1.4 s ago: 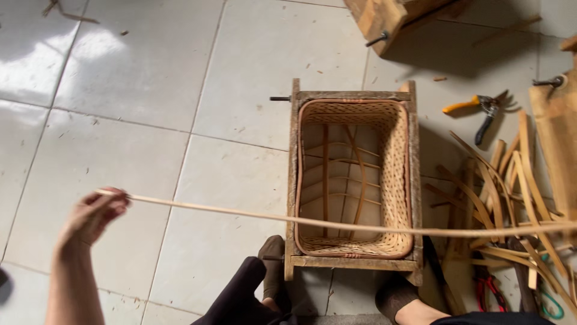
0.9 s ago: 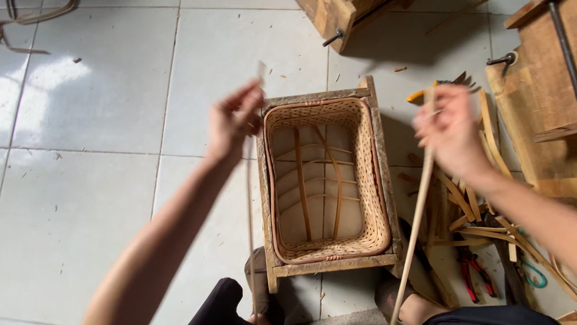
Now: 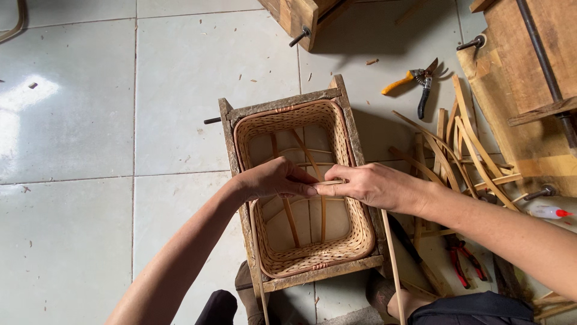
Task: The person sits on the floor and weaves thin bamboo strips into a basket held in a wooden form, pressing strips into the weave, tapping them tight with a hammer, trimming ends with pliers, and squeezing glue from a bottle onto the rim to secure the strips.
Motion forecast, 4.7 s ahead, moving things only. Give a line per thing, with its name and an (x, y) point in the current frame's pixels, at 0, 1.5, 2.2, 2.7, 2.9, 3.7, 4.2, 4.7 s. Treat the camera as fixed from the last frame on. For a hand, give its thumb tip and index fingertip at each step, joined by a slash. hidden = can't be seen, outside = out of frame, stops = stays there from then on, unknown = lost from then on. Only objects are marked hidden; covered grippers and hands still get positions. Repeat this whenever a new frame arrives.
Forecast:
long thin rattan strip: (393, 262) (336, 257) (339, 259) (335, 265) stops
left hand: (313, 194)/(316, 190) (282, 141)/(281, 109) (280, 139)/(280, 107) (251, 138)/(248, 127) (248, 125)/(240, 126) (287, 122)/(293, 119) (301, 118)/(306, 113) (301, 114)/(299, 105)
right hand: (347, 188)/(313, 190) (345, 124)/(346, 99) (353, 128)/(354, 102) (345, 137)/(347, 107) (346, 139)/(348, 107) (347, 137)/(341, 115) (350, 138)/(350, 103) (346, 131)/(352, 100)

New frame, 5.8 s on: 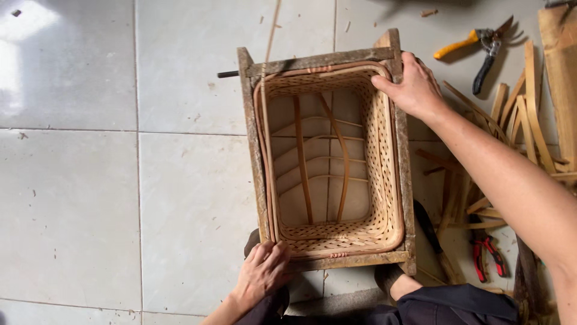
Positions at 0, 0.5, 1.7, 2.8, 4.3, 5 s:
long thin rattan strip: (338, 250) (337, 249) (341, 247) (342, 253) (338, 170) (347, 175)
yellow and black pruning shears: (484, 42) (484, 42) (484, 42) (484, 42) (484, 42) (441, 74)
left hand: (288, 276)/(289, 247) (297, 272)/(294, 250) (275, 103)/(242, 70) (269, 105)/(237, 71) (272, 85)/(269, 84) (281, 98)/(276, 93)
right hand: (374, 83)/(397, 60) (291, 44)/(278, 28) (305, 85)/(305, 80) (330, 78)/(331, 73) (457, 144)/(459, 134) (413, 90)/(457, 64)

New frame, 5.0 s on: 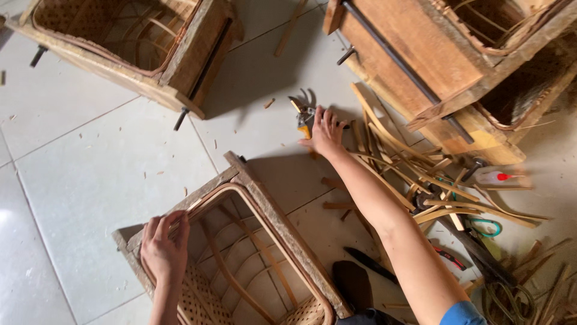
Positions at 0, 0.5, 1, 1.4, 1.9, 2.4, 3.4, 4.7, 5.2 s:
long thin rattan strip: (279, 244) outside outside outside outside outside outside outside outside
yellow and black pruning shears: (307, 122) (302, 135) (265, 225) (241, 213) (241, 208) (234, 210) (243, 202) (293, 158) (293, 158)
left hand: (185, 216)/(179, 215) (200, 196)/(196, 193) (205, 187)/(200, 185) (202, 186)/(198, 182) (206, 188)/(200, 182) (198, 191)/(186, 184) (199, 190)/(185, 181) (202, 196)/(195, 189) (207, 207)/(198, 202)
right hand: (300, 139)/(319, 104) (307, 155)/(299, 135) (274, 235)/(284, 229) (247, 219)/(255, 215) (246, 213)/(250, 190) (232, 217)/(240, 202) (240, 207)/(263, 217) (243, 173)/(235, 160) (218, 190)/(216, 189)

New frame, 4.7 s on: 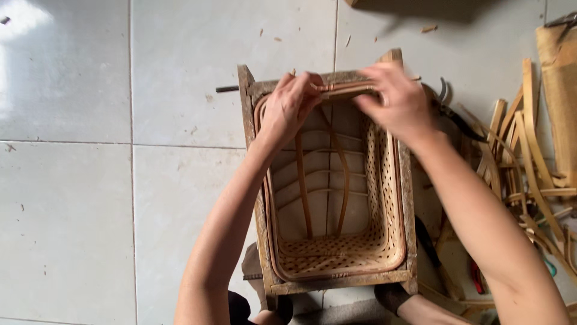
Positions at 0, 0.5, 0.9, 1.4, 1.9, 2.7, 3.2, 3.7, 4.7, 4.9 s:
left hand: (317, 98)/(315, 87) (314, 112)/(312, 102) (311, 116)/(320, 108) (319, 121)/(322, 110) (318, 121)/(320, 111) (322, 121)/(320, 113) stops
right hand: (362, 99)/(365, 80) (332, 101)/(330, 100) (340, 109)/(334, 106) (337, 110)/(333, 109) (335, 109)/(331, 109) (372, 112)/(385, 89) (380, 105)/(379, 87) (380, 106)/(380, 84) (342, 104)/(335, 104) (341, 106)/(335, 106)

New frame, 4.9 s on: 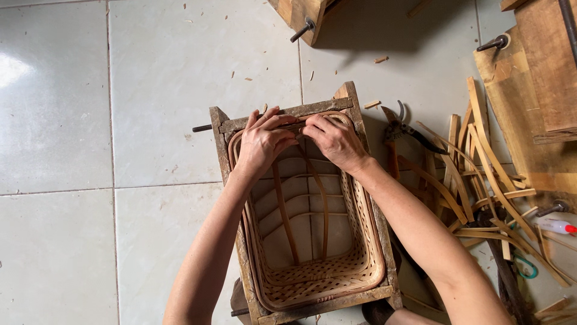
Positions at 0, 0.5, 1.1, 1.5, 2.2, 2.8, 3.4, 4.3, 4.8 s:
long thin rattan strip: (326, 293) (323, 292) (318, 295) (335, 283) (309, 286) (313, 289) (315, 299) stops
left hand: (295, 145)/(291, 136) (296, 141)/(292, 134) (297, 141)/(292, 135) (301, 139)/(294, 134) (297, 140)/(293, 134) (293, 140)/(288, 134) (294, 139)/(289, 133) (293, 136)/(288, 119) (291, 130)/(287, 121)
right hand: (311, 132)/(306, 133) (254, 225)/(268, 227) (260, 291)/(284, 278) (266, 308)/(277, 292) (248, 220)/(263, 224) (251, 225)/(265, 225) (376, 192)/(355, 181) (364, 197)/(348, 179) (361, 198)/(344, 182)

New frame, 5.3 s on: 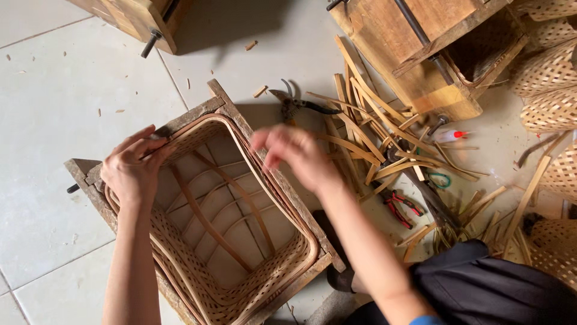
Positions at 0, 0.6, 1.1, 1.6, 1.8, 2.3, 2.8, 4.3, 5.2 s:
long thin rattan strip: (270, 293) (271, 288) (275, 282) (271, 284) (269, 284) (272, 283) (272, 284) (274, 286) (272, 281)
flat bamboo strip: hidden (351, 152) (339, 128) (215, 197) (220, 195) (253, 192) (254, 193) (220, 213) (220, 213)
flat bamboo strip: hidden hidden hidden hidden hidden hidden hidden (346, 85) (221, 201)
left hand: (168, 146)/(159, 141) (168, 147)/(160, 140) (172, 141)/(164, 135) (180, 137)/(169, 131) (181, 137)/(169, 130) (178, 137)/(171, 130) (178, 138)/(171, 129) (148, 151)/(145, 143) (154, 146)/(149, 140)
right hand: (274, 141)/(261, 150) (345, 152)/(344, 145) (328, 18)/(320, 24) (222, 105)/(218, 113) (219, 111)/(216, 120) (227, 141)/(224, 134) (229, 146)/(215, 131) (321, 22)/(318, 11) (168, 125)/(163, 133)

